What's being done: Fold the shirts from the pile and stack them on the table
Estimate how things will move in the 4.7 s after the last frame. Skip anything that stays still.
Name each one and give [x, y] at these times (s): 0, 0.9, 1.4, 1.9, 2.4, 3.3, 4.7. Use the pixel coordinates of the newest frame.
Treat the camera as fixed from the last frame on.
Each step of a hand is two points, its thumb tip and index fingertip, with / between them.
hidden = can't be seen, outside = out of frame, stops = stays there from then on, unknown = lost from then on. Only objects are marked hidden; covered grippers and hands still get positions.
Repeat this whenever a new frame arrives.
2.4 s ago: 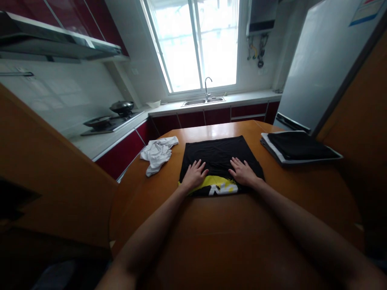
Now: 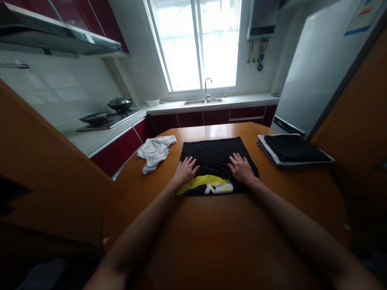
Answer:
black T-shirt with yellow and white print: [215, 164] [215, 164] [215, 167] [215, 167] [215, 179] [215, 200] [215, 197]
left hand: [199, 169]/[198, 162] [201, 179]/[200, 170] [179, 200]/[186, 190] [176, 192]/[188, 190] [169, 218]/[177, 218] [173, 203]/[171, 204] [173, 198]/[172, 198]
right hand: [229, 165]/[230, 158] [234, 170]/[233, 165] [255, 194]/[249, 185] [259, 186]/[252, 185] [269, 206]/[261, 206] [258, 194]/[260, 196] [256, 185]/[258, 187]

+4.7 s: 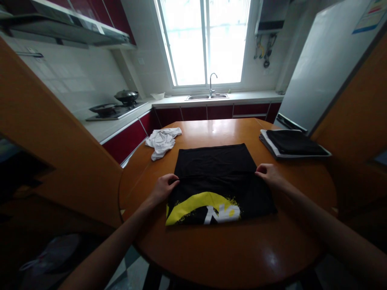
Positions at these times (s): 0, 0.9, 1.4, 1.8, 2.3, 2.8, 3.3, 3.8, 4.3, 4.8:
black T-shirt with yellow and white print: [218, 180] [218, 181] [218, 181] [218, 181] [218, 181] [218, 181] [218, 189] [219, 182] [216, 181] [216, 178]
left hand: [180, 180]/[179, 181] [207, 195]/[210, 181] [191, 184]/[191, 172] [189, 223]/[198, 203] [187, 225]/[196, 203] [169, 221]/[191, 214] [165, 228]/[176, 225] [174, 168]/[174, 165] [184, 165]/[182, 169] [185, 164]/[184, 164]
right hand: [256, 173]/[257, 174] [242, 182]/[243, 169] [251, 176]/[249, 165] [261, 216]/[250, 194] [261, 222]/[247, 203] [274, 210]/[258, 206] [283, 214]/[274, 212] [258, 159]/[256, 158] [244, 159]/[242, 159] [243, 158]/[242, 157]

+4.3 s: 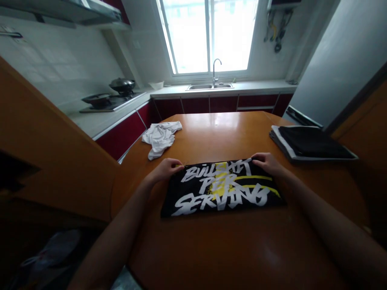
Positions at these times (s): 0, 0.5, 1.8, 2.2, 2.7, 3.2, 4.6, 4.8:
left hand: [184, 168]/[183, 170] [186, 165]/[185, 165] [220, 187]/[220, 174] [217, 181]/[214, 170] [197, 171]/[191, 162] [207, 173]/[202, 161] [218, 181]/[213, 168] [218, 181]/[213, 167]
right hand: [253, 161]/[251, 161] [251, 160]/[250, 158] [233, 173]/[234, 161] [239, 170]/[243, 159] [239, 170]/[243, 159] [247, 162]/[251, 152] [225, 178]/[225, 165] [218, 172]/[219, 160]

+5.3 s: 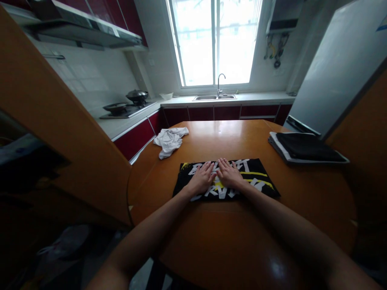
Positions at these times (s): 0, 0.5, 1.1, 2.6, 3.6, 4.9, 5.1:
black T-shirt with yellow and white print: [224, 178] [224, 178] [224, 178] [225, 179] [235, 179] [248, 174] [249, 174]
left hand: [216, 174]/[215, 165] [190, 169]/[191, 163] [186, 165]/[181, 165] [188, 170]/[190, 168] [205, 166]/[204, 150] [231, 196]/[237, 179] [229, 196]/[239, 181]
right hand: [217, 171]/[218, 161] [217, 172]/[218, 162] [217, 171]/[218, 162] [217, 172]/[217, 162] [208, 167]/[207, 174] [255, 165]/[254, 164] [257, 164]/[256, 163]

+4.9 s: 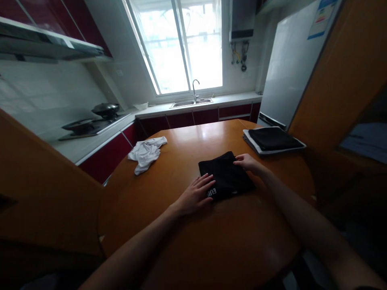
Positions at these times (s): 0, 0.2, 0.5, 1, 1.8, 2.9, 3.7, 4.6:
left hand: [212, 200]/[216, 182] [211, 200]/[218, 184] [208, 199]/[220, 187] [209, 184]/[214, 173] [219, 197]/[224, 182] [220, 188]/[224, 177] [210, 176]/[210, 167] [230, 210]/[238, 192]
right hand: [232, 164]/[232, 163] [234, 163]/[233, 162] [237, 165]/[237, 164] [237, 160]/[238, 158] [226, 163]/[229, 156] [227, 163]/[229, 155] [227, 165]/[228, 157] [235, 166]/[240, 168]

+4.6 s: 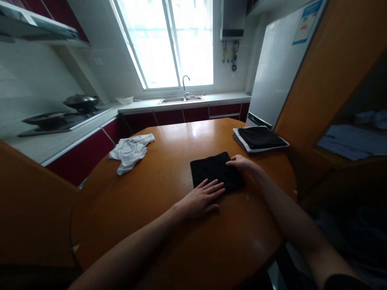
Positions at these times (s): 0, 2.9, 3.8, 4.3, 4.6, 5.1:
black T-shirt with yellow and white print: [216, 172] [262, 135] stops
left hand: [219, 208]/[228, 190] [247, 129]/[246, 123] [258, 141]/[256, 131] [196, 160]/[195, 157] [185, 166]/[184, 160] [185, 167]/[186, 163]
right hand: [225, 164]/[230, 166] [265, 125]/[268, 124] [272, 124]/[271, 123] [215, 152]/[212, 150] [199, 160]/[200, 154] [198, 164]/[201, 158]

